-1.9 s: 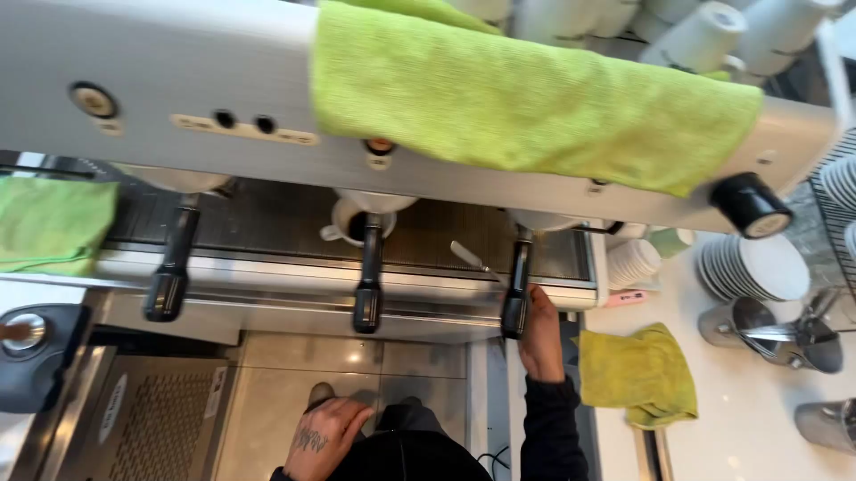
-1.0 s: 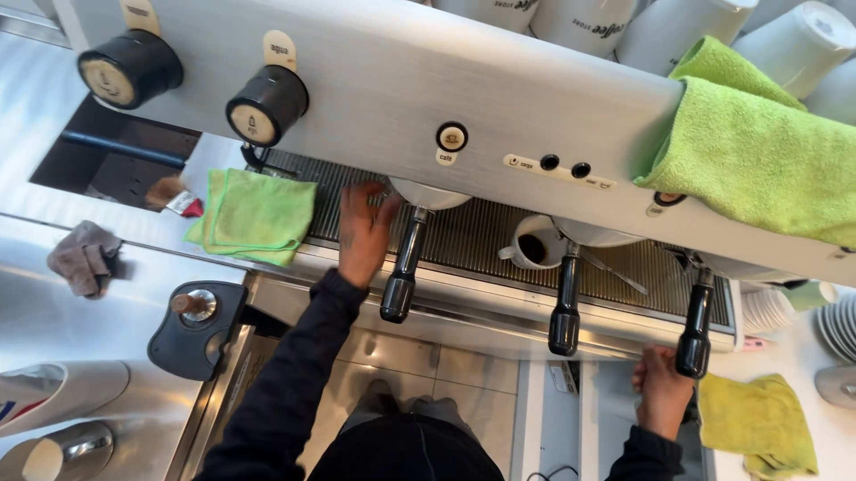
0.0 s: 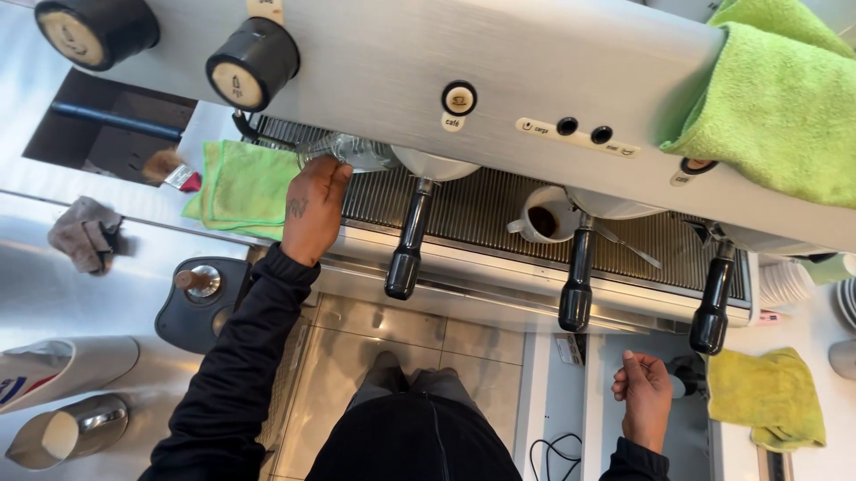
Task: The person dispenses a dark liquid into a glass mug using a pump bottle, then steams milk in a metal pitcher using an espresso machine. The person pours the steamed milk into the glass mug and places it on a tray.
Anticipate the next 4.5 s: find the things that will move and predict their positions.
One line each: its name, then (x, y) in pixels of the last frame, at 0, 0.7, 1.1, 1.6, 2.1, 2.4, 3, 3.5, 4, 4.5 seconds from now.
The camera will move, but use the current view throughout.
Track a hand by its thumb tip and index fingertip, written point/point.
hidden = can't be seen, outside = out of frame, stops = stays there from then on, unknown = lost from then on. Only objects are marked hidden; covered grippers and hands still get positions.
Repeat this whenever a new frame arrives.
clear glass mug: (350, 152) (353, 149) (314, 207) outside outside outside outside outside outside outside
left hand: (347, 165)/(339, 179) (355, 190)/(355, 187) (324, 230)/(318, 240) outside outside outside outside outside outside outside
right hand: (628, 353)/(627, 360) (623, 367)/(622, 374) (596, 345)/(596, 350) (442, 418)/(450, 421) outside outside outside outside outside outside

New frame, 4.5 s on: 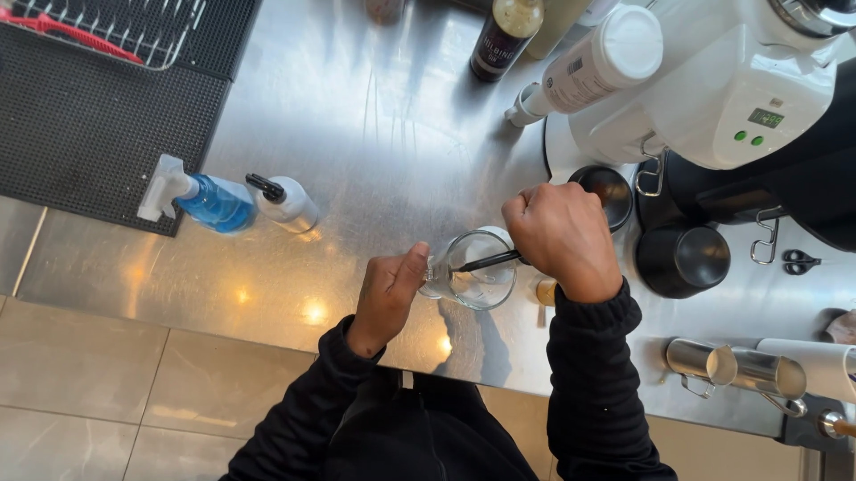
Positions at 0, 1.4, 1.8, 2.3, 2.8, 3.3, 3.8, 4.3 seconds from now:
clear glass mug: (471, 270) (465, 267) (468, 267) (468, 271) (473, 279) (483, 276) (487, 283) (487, 282)
white bottle with long black pump: (500, 258) (508, 255) (513, 254) (513, 256) stops
left hand: (419, 248)/(412, 290) (423, 244)/(410, 283) (424, 243)/(412, 285) (427, 245)/(414, 286) (432, 252)/(420, 293) (437, 247)/(421, 291) stops
right hand: (521, 203)/(525, 220) (535, 194)/(528, 214) (542, 181)/(556, 203) (543, 181)/(563, 204) (563, 180)/(582, 198) (548, 184)/(552, 228) (567, 227)/(567, 236) (559, 219)/(564, 224)

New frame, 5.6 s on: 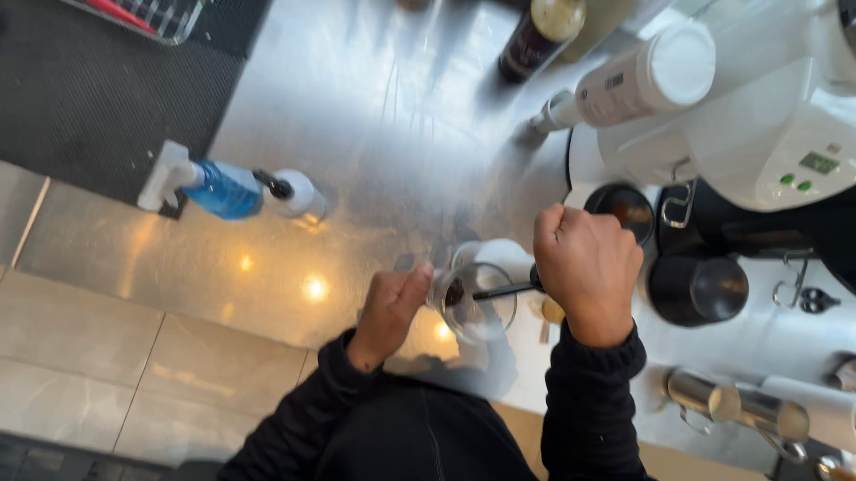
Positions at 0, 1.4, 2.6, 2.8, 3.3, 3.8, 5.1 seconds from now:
clear glass mug: (472, 299) (461, 284) (475, 280) (476, 279) (481, 277) (471, 268) (415, 231)
white bottle with long black pump: (503, 270) (507, 265) (511, 263) (515, 263) (523, 262) (510, 262) (518, 217)
left hand: (424, 265)/(414, 306) (416, 261)/(406, 298) (429, 248)/(416, 287) (430, 247)/(416, 286) (432, 249)/(419, 287) (425, 243)/(410, 282) (389, 229)/(394, 251)
right hand: (558, 204)/(559, 234) (590, 189)/(574, 219) (557, 212)/(564, 221) (554, 199)/(560, 224) (566, 196)/(569, 221) (548, 195)/(550, 218) (618, 409)/(613, 411)

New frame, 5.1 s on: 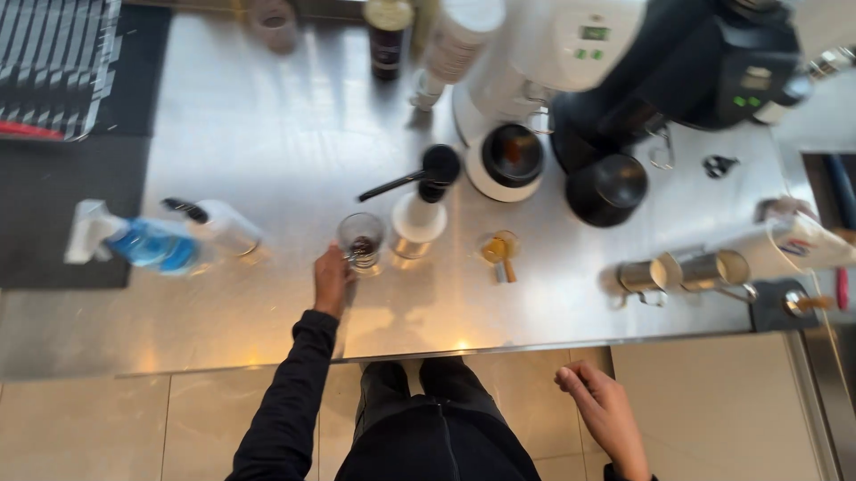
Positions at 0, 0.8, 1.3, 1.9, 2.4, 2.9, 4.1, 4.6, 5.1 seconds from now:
steel milk pitcher: (713, 270) (713, 270) (713, 270) (721, 235) outside outside outside outside outside
left hand: (334, 242)/(341, 263) (616, 273)/(615, 258) (606, 197)/(614, 210) (597, 240)/(591, 262) (833, 252)/(795, 272) outside/(826, 261) outside/(816, 267) outside/(823, 273) outside/(841, 278)
right hand: (565, 371)/(563, 376) (734, 346)/(731, 351) outside outside outside outside outside outside outside

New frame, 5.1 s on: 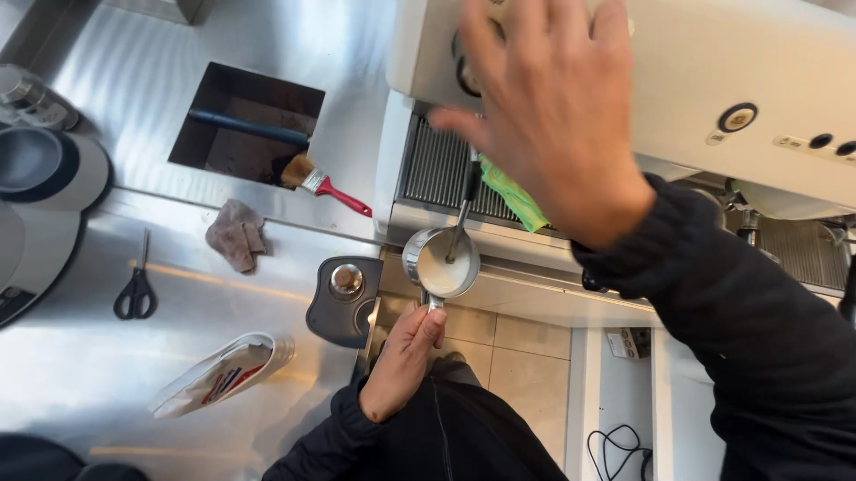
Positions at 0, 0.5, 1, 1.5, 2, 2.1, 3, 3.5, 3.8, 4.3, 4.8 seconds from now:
right hand: (460, 99)/(477, 6) (456, 83)/(488, 50) (483, 83)/(479, 17) (460, 118)/(474, 42) (472, 224)/(433, 236) (469, 226)/(436, 237) (489, 231)/(440, 239) (605, 304)/(584, 292) outside outside outside

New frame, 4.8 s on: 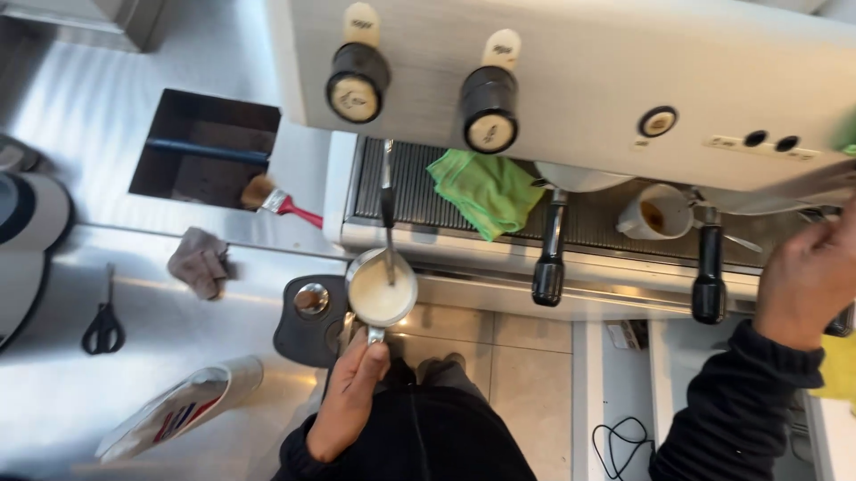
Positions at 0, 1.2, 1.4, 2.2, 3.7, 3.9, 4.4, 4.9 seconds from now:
steel milk pitcher: (381, 287) (349, 300) (355, 295) (365, 296) (374, 292) stops
metal spoon: (738, 242) (723, 237) (815, 227) (677, 211) stops
left hand: (377, 346)/(378, 367) (348, 350)/(361, 345) (352, 349)/(367, 344) (363, 347)/(376, 359) (375, 347)/(390, 333) stops
right hand: (832, 226)/(845, 188) (739, 251)/(740, 251) (817, 227)/(797, 223) (722, 204)/(707, 206) (715, 202)/(714, 198) stops

